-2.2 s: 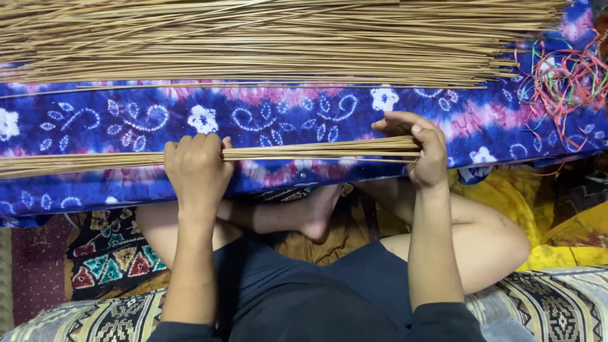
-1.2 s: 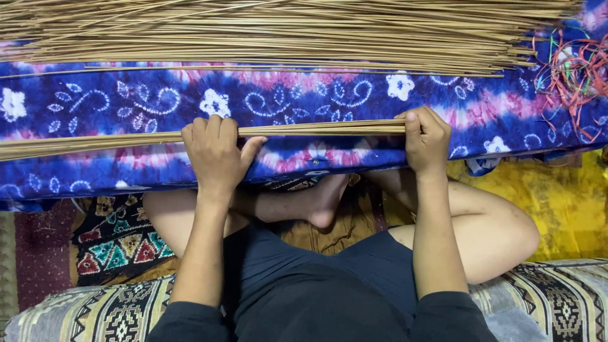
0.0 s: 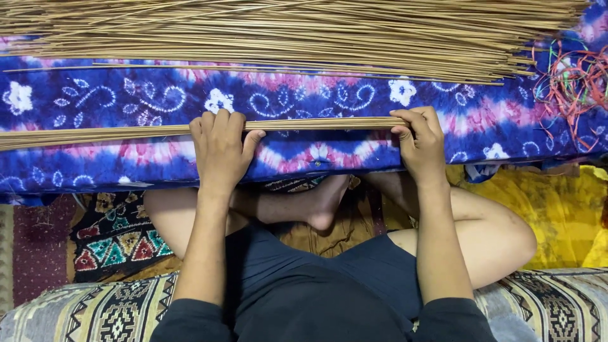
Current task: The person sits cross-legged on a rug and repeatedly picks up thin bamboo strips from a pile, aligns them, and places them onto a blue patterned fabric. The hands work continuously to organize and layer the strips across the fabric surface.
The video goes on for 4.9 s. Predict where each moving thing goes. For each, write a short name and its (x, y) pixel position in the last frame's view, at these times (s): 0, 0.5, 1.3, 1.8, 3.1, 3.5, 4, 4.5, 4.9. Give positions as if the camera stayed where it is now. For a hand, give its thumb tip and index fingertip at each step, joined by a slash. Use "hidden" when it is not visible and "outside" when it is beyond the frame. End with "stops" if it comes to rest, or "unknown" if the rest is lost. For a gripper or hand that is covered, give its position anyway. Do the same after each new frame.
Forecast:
small bundle of thin bamboo strips: (173, 130) (173, 131) (172, 139) (180, 131) (188, 129) (192, 130) (193, 130) (195, 130) (188, 131)
left hand: (268, 132)/(242, 127) (269, 133)/(243, 132) (259, 140)/(244, 120) (161, 145)/(152, 134) (176, 134)/(176, 132) (174, 128)/(177, 134) (176, 134)/(178, 135) (222, 111)/(225, 112) (220, 115)/(221, 93)
right hand: (391, 128)/(391, 112) (391, 133)/(393, 116) (348, 133)/(340, 110) (352, 129)/(343, 106) (355, 129)/(347, 106) (353, 129)/(347, 106) (354, 129)/(347, 106) (352, 128)/(346, 105) (350, 127)/(341, 106)

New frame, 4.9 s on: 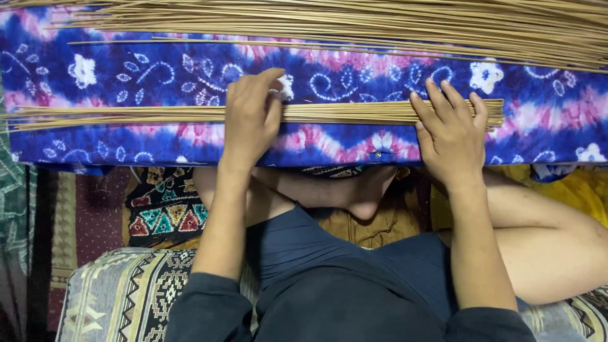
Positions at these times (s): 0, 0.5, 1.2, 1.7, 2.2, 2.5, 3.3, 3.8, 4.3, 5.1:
small bundle of thin bamboo strips: (245, 113) (232, 115) (238, 115) (237, 115) (231, 114) (228, 115) (229, 114) (227, 116) (228, 121) (223, 119)
left hand: (278, 97)/(285, 74) (283, 114)/(278, 112) (286, 116)/(280, 116) (286, 115)/(278, 116) (286, 115)/(277, 115) (285, 116)/(275, 115) (288, 117)/(275, 115) (288, 119)/(274, 118) (328, 126)/(322, 109) (307, 112)/(299, 124)
right hand: (416, 119)/(409, 95) (413, 120)/(408, 96) (445, 132)/(447, 111) (448, 136)/(457, 118) (449, 143)/(458, 129) (450, 143)/(456, 129) (455, 140)/(461, 135) (459, 134)/(460, 130) (472, 136)/(453, 116) (440, 135)/(434, 120)

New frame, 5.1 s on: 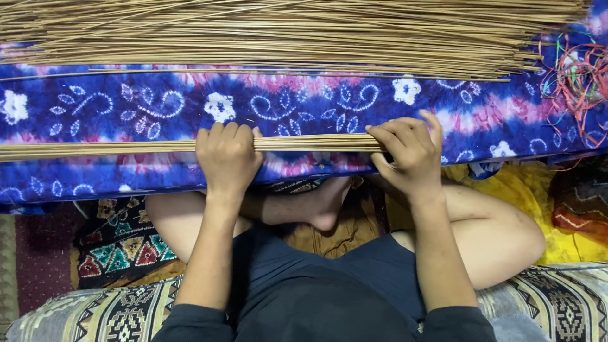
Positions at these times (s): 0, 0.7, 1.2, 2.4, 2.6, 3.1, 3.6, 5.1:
small bundle of thin bamboo strips: (163, 146) (152, 144) (139, 150) (131, 154) (129, 153) (130, 150) (125, 150) (144, 140)
left hand: (253, 131)/(245, 144) (253, 129)/(246, 145) (255, 120)/(236, 138) (286, 142)/(247, 144) (287, 141)/(248, 141) (287, 143)/(250, 143) (286, 143)/(250, 140) (277, 141)/(252, 140)
right hand: (378, 143)/(368, 130) (407, 118)/(359, 117) (368, 130)/(366, 113) (394, 111)/(376, 116) (386, 114)/(384, 99) (389, 117)/(399, 94) (388, 122)/(374, 111) (418, 119)/(389, 107)

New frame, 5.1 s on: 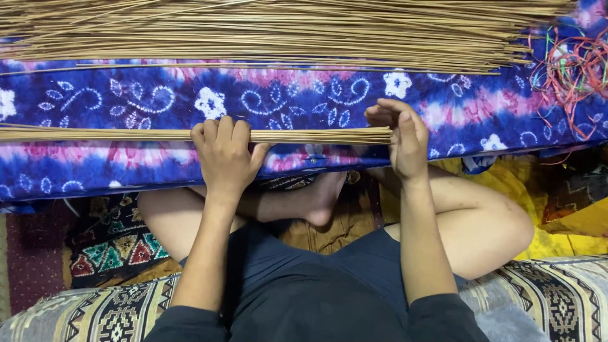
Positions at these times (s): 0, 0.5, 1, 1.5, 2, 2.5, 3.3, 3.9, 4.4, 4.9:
left hand: (269, 136)/(244, 135) (266, 136)/(243, 134) (267, 134)/(242, 133) (274, 134)/(242, 136) (275, 135)/(244, 140) (273, 137)/(244, 141) (269, 135)/(238, 133) (270, 139)/(243, 129) (273, 142)/(243, 129) (258, 143)/(223, 135)
right hand: (409, 112)/(380, 100) (417, 116)/(390, 111) (380, 121)/(380, 125) (376, 114)/(384, 122) (378, 105)/(389, 114) (404, 93)/(397, 113) (357, 129)/(345, 119) (351, 133)/(351, 124) (353, 133)/(353, 125) (381, 128)/(382, 118)

